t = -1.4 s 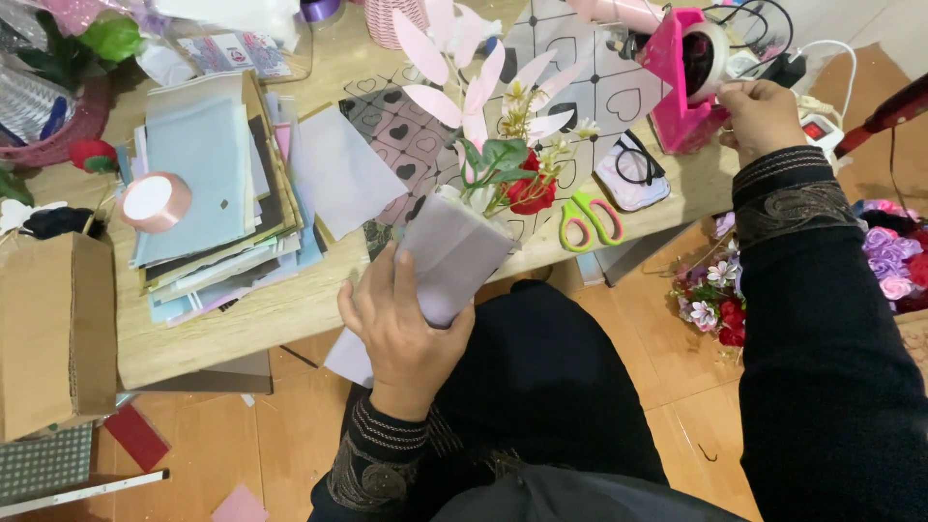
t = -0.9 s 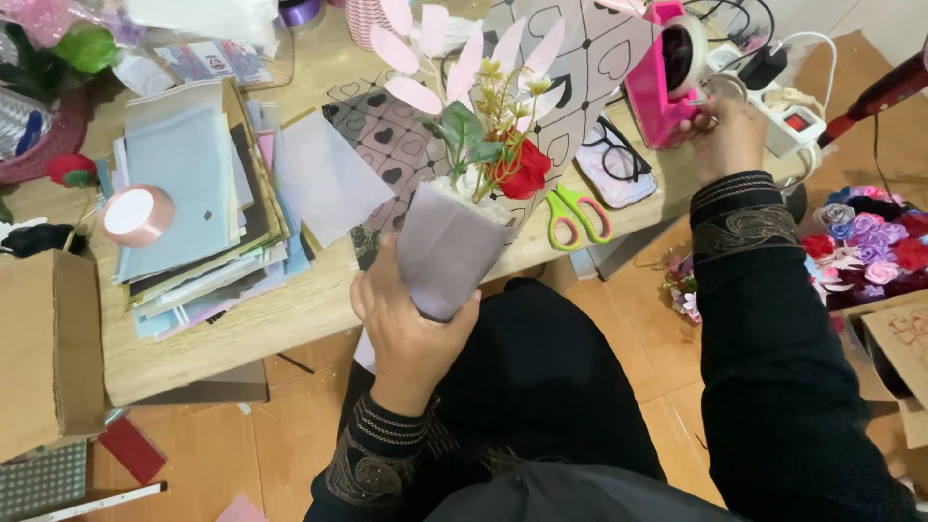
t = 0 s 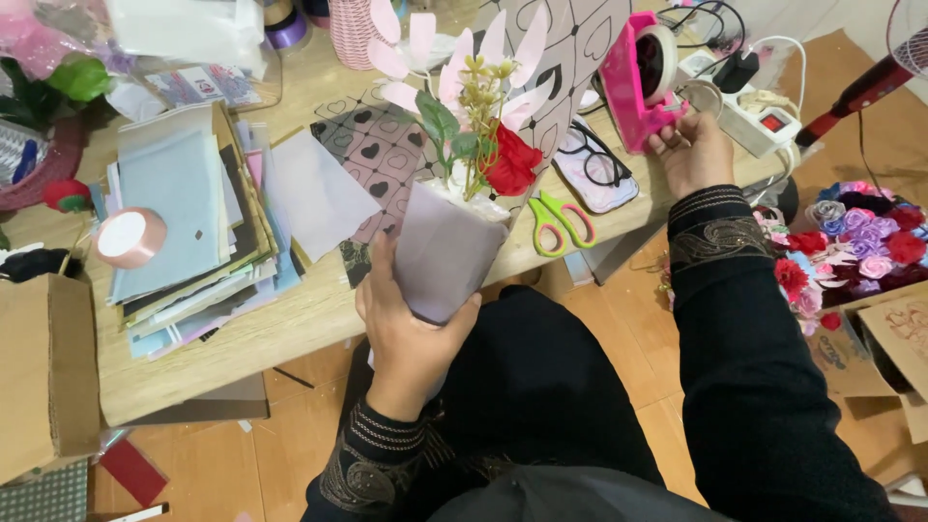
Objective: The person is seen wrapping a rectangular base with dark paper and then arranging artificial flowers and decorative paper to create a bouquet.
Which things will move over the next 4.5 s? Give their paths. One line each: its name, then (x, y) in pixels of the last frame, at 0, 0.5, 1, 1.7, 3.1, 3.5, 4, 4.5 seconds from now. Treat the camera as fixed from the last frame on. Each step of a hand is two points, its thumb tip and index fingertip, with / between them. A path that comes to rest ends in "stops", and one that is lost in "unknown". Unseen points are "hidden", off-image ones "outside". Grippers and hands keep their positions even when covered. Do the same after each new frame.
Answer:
artificial flower bouquet wrapped in lilac and heart-patterned paper: (464, 196) (424, 203) outside outside (272, 320) (285, 309) (339, 264) (392, 214)
left hand: (479, 302)/(380, 235) (452, 302)/(343, 245) outside outside (277, 451)/(280, 365) (281, 416)/(333, 313) (328, 360)/(324, 270) (427, 303)/(306, 245)
right hand: (684, 114)/(685, 119) (654, 112)/(650, 110) (350, 246)/(308, 233) (177, 498)/(165, 481) (421, 321)/(425, 330) (462, 289)/(420, 282) (459, 313)/(460, 302) (506, 276)/(505, 264)

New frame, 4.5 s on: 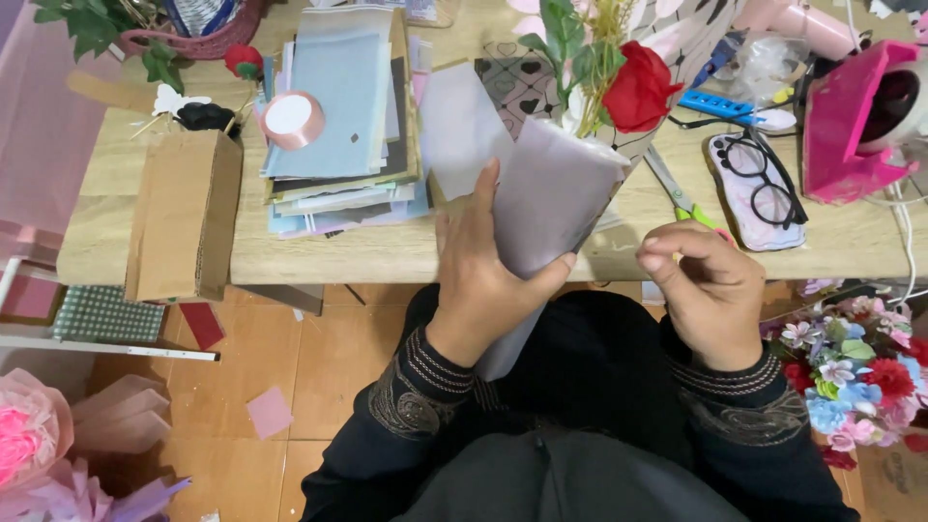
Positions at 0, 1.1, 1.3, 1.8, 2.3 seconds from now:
artificial flower bouquet wrapped in lilac and heart-patterned paper: (573, 162) (600, 174) (593, 176) (639, 221) (618, 193)
left hand: (564, 259)/(487, 165) (583, 275)/(520, 179) (580, 281)/(516, 187) (611, 310)/(569, 218) (566, 268)/(563, 207)
right hand: (645, 261)/(651, 249) (600, 252)/(610, 247) (593, 254)/(605, 249) (611, 272)/(739, 218) (774, 254)/(886, 236)

